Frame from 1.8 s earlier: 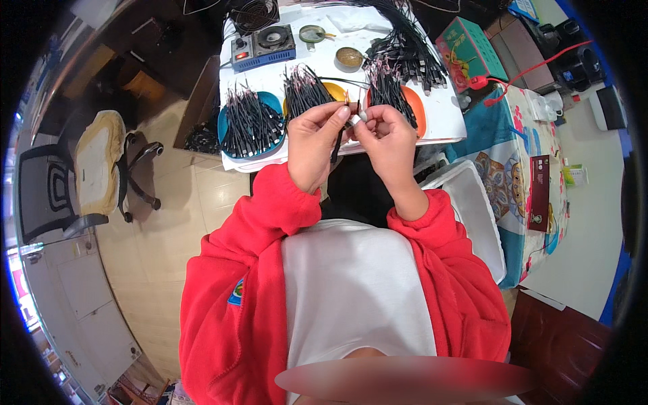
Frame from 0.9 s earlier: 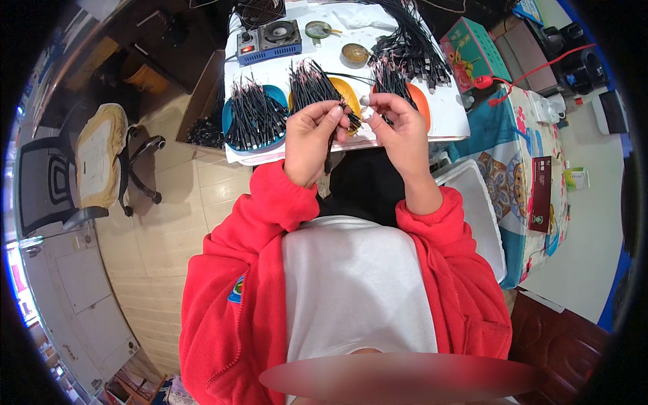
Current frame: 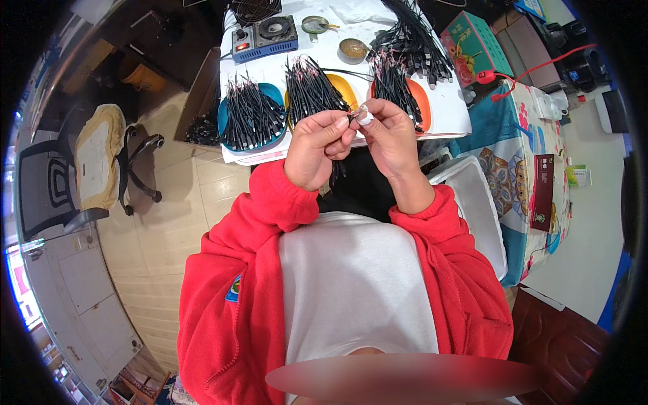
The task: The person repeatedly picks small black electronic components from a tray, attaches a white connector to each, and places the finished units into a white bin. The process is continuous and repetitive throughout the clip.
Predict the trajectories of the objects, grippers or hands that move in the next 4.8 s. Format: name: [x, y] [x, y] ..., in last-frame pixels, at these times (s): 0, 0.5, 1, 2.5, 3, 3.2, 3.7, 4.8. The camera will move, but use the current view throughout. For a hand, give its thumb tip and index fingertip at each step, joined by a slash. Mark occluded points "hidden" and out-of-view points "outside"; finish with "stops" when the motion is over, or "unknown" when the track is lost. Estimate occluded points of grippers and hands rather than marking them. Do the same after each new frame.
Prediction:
bunch of short black cables: [342, 137] [343, 137] [327, 134] [314, 147] [329, 147] [332, 143] [339, 146] [332, 149]
long black USB cable: hidden hidden [423, 35] [324, 137] [326, 172] [325, 176] [320, 189] hidden
left hand: [342, 119]/[352, 123] [349, 135]/[356, 142] [339, 121]/[346, 130] [317, 112]/[332, 109] [332, 122]/[347, 116] [335, 128]/[350, 126] [345, 145]/[357, 147] [346, 151]/[349, 156]
right hand: [364, 116]/[363, 111] [364, 126]/[353, 123] [421, 43]/[427, 45] [352, 114]/[349, 104] [357, 118]/[348, 110] [362, 118]/[349, 107] [364, 128]/[347, 117] [362, 126]/[370, 131]

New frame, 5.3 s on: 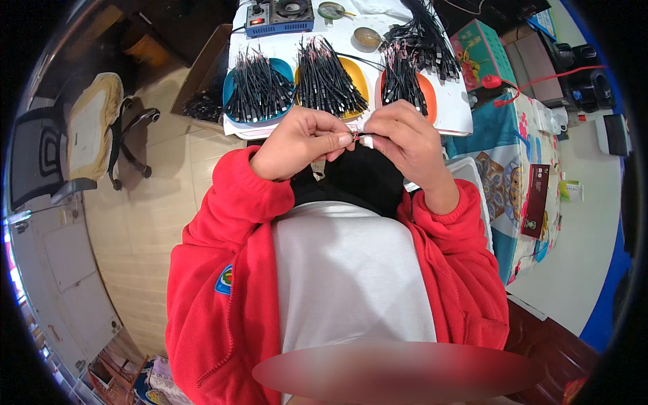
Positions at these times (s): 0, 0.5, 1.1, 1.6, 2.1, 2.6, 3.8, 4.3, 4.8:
bunch of short black cables: [342, 139] [352, 132] [351, 138] [343, 150] [337, 160] [343, 160] [341, 155] [350, 164] [354, 159]
left hand: [349, 139]/[351, 148] [344, 134]/[355, 123] [344, 144]/[347, 138] [347, 152]/[354, 148] [340, 146]/[349, 143] [347, 161]/[353, 157] [346, 158]/[351, 156] [354, 164]/[363, 161] [360, 165]/[368, 161]
right hand: [371, 143]/[369, 123] [369, 133]/[361, 136] [363, 140]/[356, 142] [371, 151]/[371, 144] [366, 151]/[369, 140] [371, 158]/[369, 145] [368, 161]/[361, 153] [372, 167]/[372, 156] [380, 161]/[383, 154]

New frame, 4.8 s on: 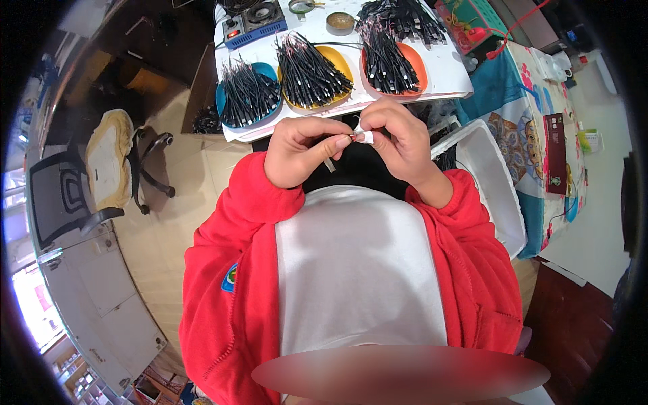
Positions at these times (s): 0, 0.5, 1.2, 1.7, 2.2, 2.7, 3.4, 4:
bunch of short black cables: [338, 138] [325, 15] [331, 27] [277, 5] [241, 22] [246, 12] [558, 220] [476, 164]
long black USB cable: hidden [281, 111] [275, 127] [275, 124] [261, 142] [257, 132] [392, 162] [469, 189]
left hand: [345, 142]/[354, 136] [333, 15]/[334, 13] [331, 25]/[336, 24] [285, 7]/[283, 3] [245, 21]/[245, 17] [249, 11]/[246, 7] [446, 146]/[449, 116] [297, 179]/[299, 170]
right hand: [364, 134]/[365, 126] [385, 119]/[382, 111] [386, 110]/[384, 102] [385, 112]/[383, 102] [386, 109]/[384, 102] [393, 113]/[391, 101] [543, 218]/[535, 205] [476, 157]/[482, 158]

